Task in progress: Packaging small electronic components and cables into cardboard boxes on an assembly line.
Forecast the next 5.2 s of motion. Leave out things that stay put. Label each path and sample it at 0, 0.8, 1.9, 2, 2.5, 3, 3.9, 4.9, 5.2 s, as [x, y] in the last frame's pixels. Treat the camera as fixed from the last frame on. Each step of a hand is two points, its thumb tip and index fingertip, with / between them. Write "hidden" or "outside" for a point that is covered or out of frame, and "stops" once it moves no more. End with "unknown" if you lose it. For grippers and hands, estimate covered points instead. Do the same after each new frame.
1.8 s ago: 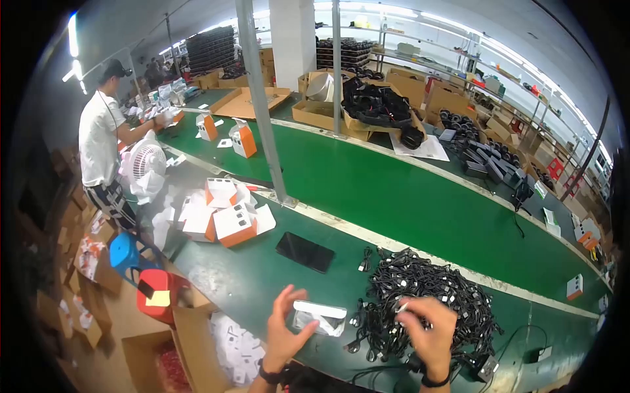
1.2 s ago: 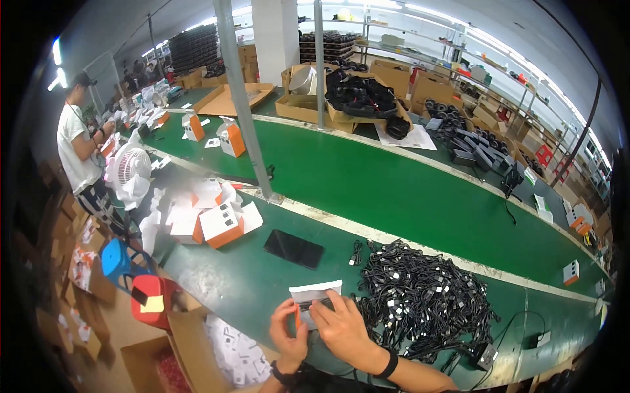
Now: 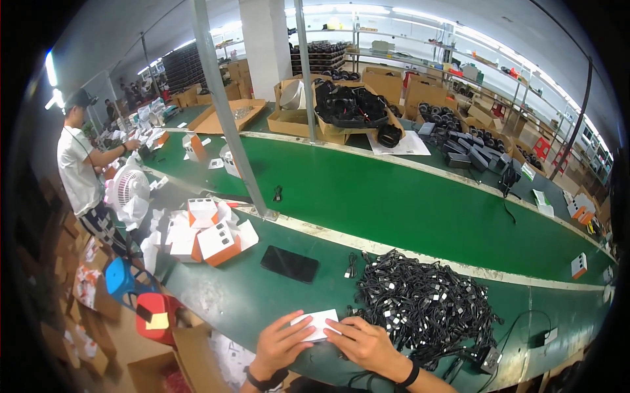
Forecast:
white and orange product box: [315, 326] [320, 321] [375, 225] [387, 205] [459, 215] stops
white and orange product box: [231, 161] [231, 161] [231, 161] [231, 161] [279, 152] [311, 174] [431, 262] [327, 292] [331, 290]
bundled black USB cable: [278, 194] [278, 194] [278, 194] [278, 194] [278, 194] [278, 194] [278, 194] [324, 315] [342, 288]
left hand: [316, 344]/[319, 329] [312, 342]/[319, 330] [343, 233]/[346, 221] [366, 215]/[367, 203] [295, 167]/[266, 151] [304, 163]/[289, 142] [265, 248]/[255, 232] [293, 318]/[295, 313] [319, 298]/[322, 282]
right hand: [339, 341]/[331, 331] [348, 342]/[334, 329] [427, 298]/[431, 275] [442, 292]/[445, 277] [489, 266]/[492, 254] [475, 269]/[482, 259] [465, 354]/[466, 349] [342, 296]/[352, 290] [355, 291]/[359, 291]

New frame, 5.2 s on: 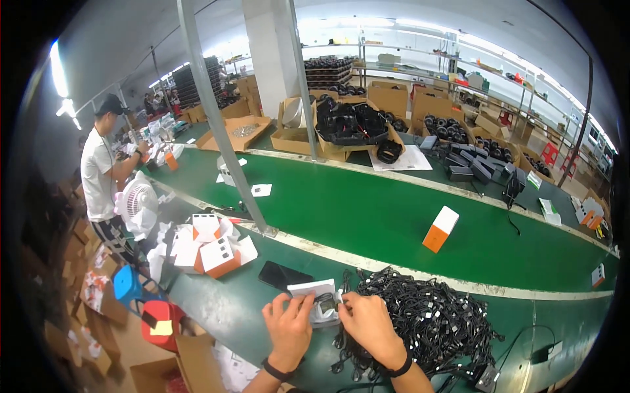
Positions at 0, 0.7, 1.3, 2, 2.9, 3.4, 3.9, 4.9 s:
white and orange product box: [317, 303] [310, 301] [299, 315] [298, 314] [378, 250] [449, 201] stops
white printed paper leaflet: [261, 190] [261, 190] [261, 190] [261, 190] [261, 190] [261, 190] [305, 204] [298, 214]
left hand: [309, 310]/[312, 295] [302, 305]/[297, 287] [325, 328]/[322, 303] [322, 323]/[330, 308] [375, 249]/[379, 233] [349, 207]/[351, 192] [300, 214]/[298, 198] [295, 226]/[292, 215]
right hand: [343, 304]/[348, 304] [329, 319]/[326, 310] [339, 311]/[345, 304] [340, 327]/[340, 313] [386, 360]/[393, 310] [376, 353]/[383, 310] [376, 340]/[385, 302] [372, 347]/[378, 307]

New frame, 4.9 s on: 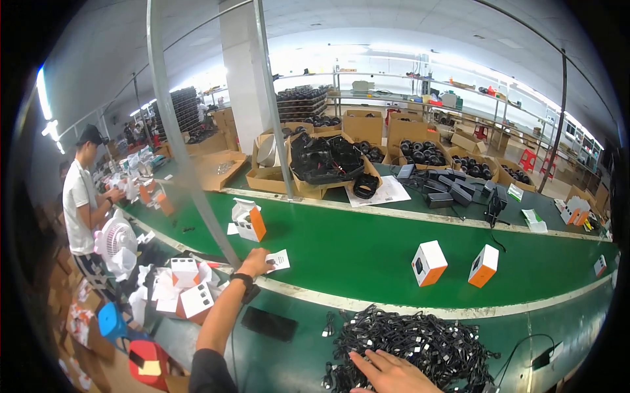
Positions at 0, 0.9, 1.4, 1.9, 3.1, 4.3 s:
white and orange product box: [249, 221] [319, 234] [350, 245] [350, 245] [350, 245] [381, 252]
bundled black USB cable: [325, 273] [325, 273] [325, 273] [325, 273] [325, 273] [364, 297]
white printed paper leaflet: [278, 260] [292, 231] [248, 231] [266, 216] outside hidden
white printed paper leaflet: [233, 229] [233, 229] [253, 224] [272, 213] outside hidden
white printed paper leaflet: hidden [266, 211] [266, 211] [277, 210] outside hidden
left hand: [277, 269]/[273, 258] [297, 236]/[297, 232] [255, 234]/[241, 228] [271, 219]/[258, 215] outside [383, 266]/[382, 226]
right hand: [361, 390]/[364, 353] [369, 375]/[375, 340] [371, 364]/[378, 334] [370, 362]/[376, 333] outside/[338, 370] [371, 302]/[365, 290]

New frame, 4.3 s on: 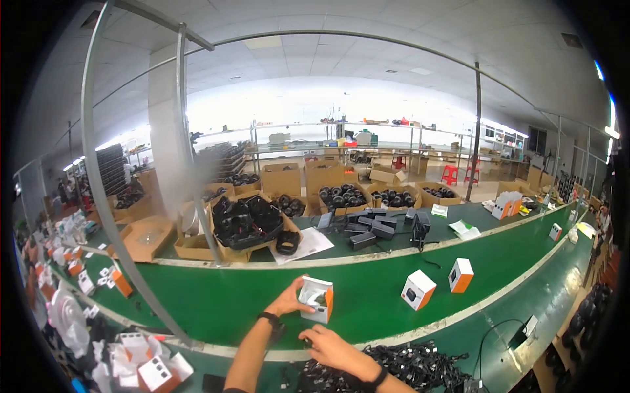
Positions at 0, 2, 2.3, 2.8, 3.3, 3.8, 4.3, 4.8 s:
white and orange product box: [316, 300] outside outside outside outside outside [340, 326] [409, 302]
bundled black USB cable: [176, 326] [176, 326] [176, 326] [176, 326] [176, 326] [176, 326] [176, 326] [190, 310]
left hand: [322, 312]/[314, 276] outside outside outside outside outside [345, 328]/[346, 319] [216, 316]/[191, 293]
right hand: [317, 345]/[308, 336] outside outside outside outside outside [359, 386]/[351, 372] [466, 354]/[365, 363]

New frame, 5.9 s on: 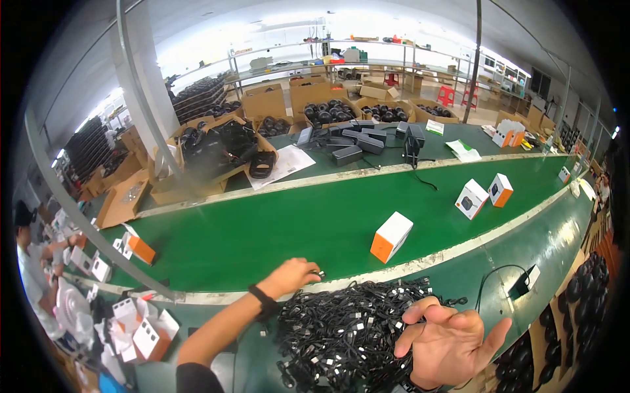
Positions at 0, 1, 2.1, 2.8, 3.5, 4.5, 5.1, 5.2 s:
white and orange product box: [139, 247] [139, 247] [139, 247] [161, 245] [217, 315] [187, 339] [182, 331] [176, 336]
bundled black USB cable: [316, 274] hidden [365, 274] [368, 270] [350, 309] [236, 305] hidden hidden
left hand: [320, 279]/[319, 272] [184, 249]/[175, 240] [214, 234]/[200, 219] [169, 238]/[164, 240] [275, 327]/[266, 316] [243, 314]/[229, 300] [235, 318]/[220, 300] [214, 316]/[213, 298]
right hand: [521, 321]/[453, 313] [486, 310]/[442, 326] [345, 277]/[332, 271] [358, 293]/[358, 267] [329, 329]/[327, 309] [230, 313]/[229, 304] [244, 312]/[244, 306] [240, 317]/[237, 310]

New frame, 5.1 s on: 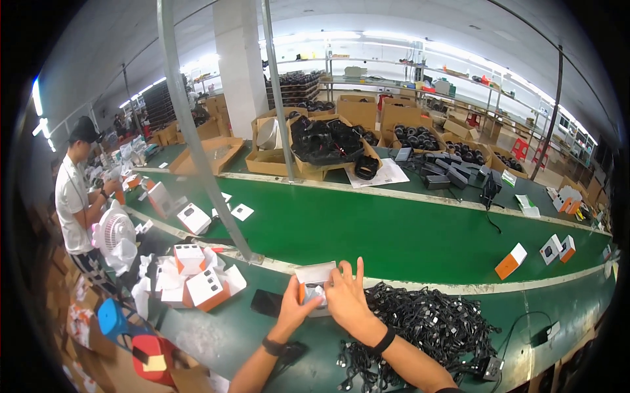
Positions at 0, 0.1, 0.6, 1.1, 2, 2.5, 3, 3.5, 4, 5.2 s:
white and orange product box: [315, 289] [312, 292] [306, 319] [330, 321] [404, 233] [472, 229] stops
white and orange product box: [194, 218] [194, 218] [194, 218] [194, 218] [194, 218] [194, 218] [227, 223] [316, 226] [331, 282] [327, 283]
left hand: [323, 294]/[310, 274] [303, 288]/[303, 271] [328, 310]/[331, 292] [327, 311]/[334, 300] [343, 243]/[342, 227] [243, 216]/[234, 212] [236, 217]/[234, 218] [282, 212]/[292, 196] [338, 221]/[341, 219] [324, 289]/[332, 280]
right hand: [333, 291]/[334, 285] [329, 295]/[328, 287] [346, 316]/[344, 304] [377, 297]/[376, 284] [449, 278]/[445, 269] [434, 278]/[431, 270] [431, 288]/[429, 280] [383, 320]/[383, 307] [382, 324]/[379, 310] [375, 324]/[378, 310]

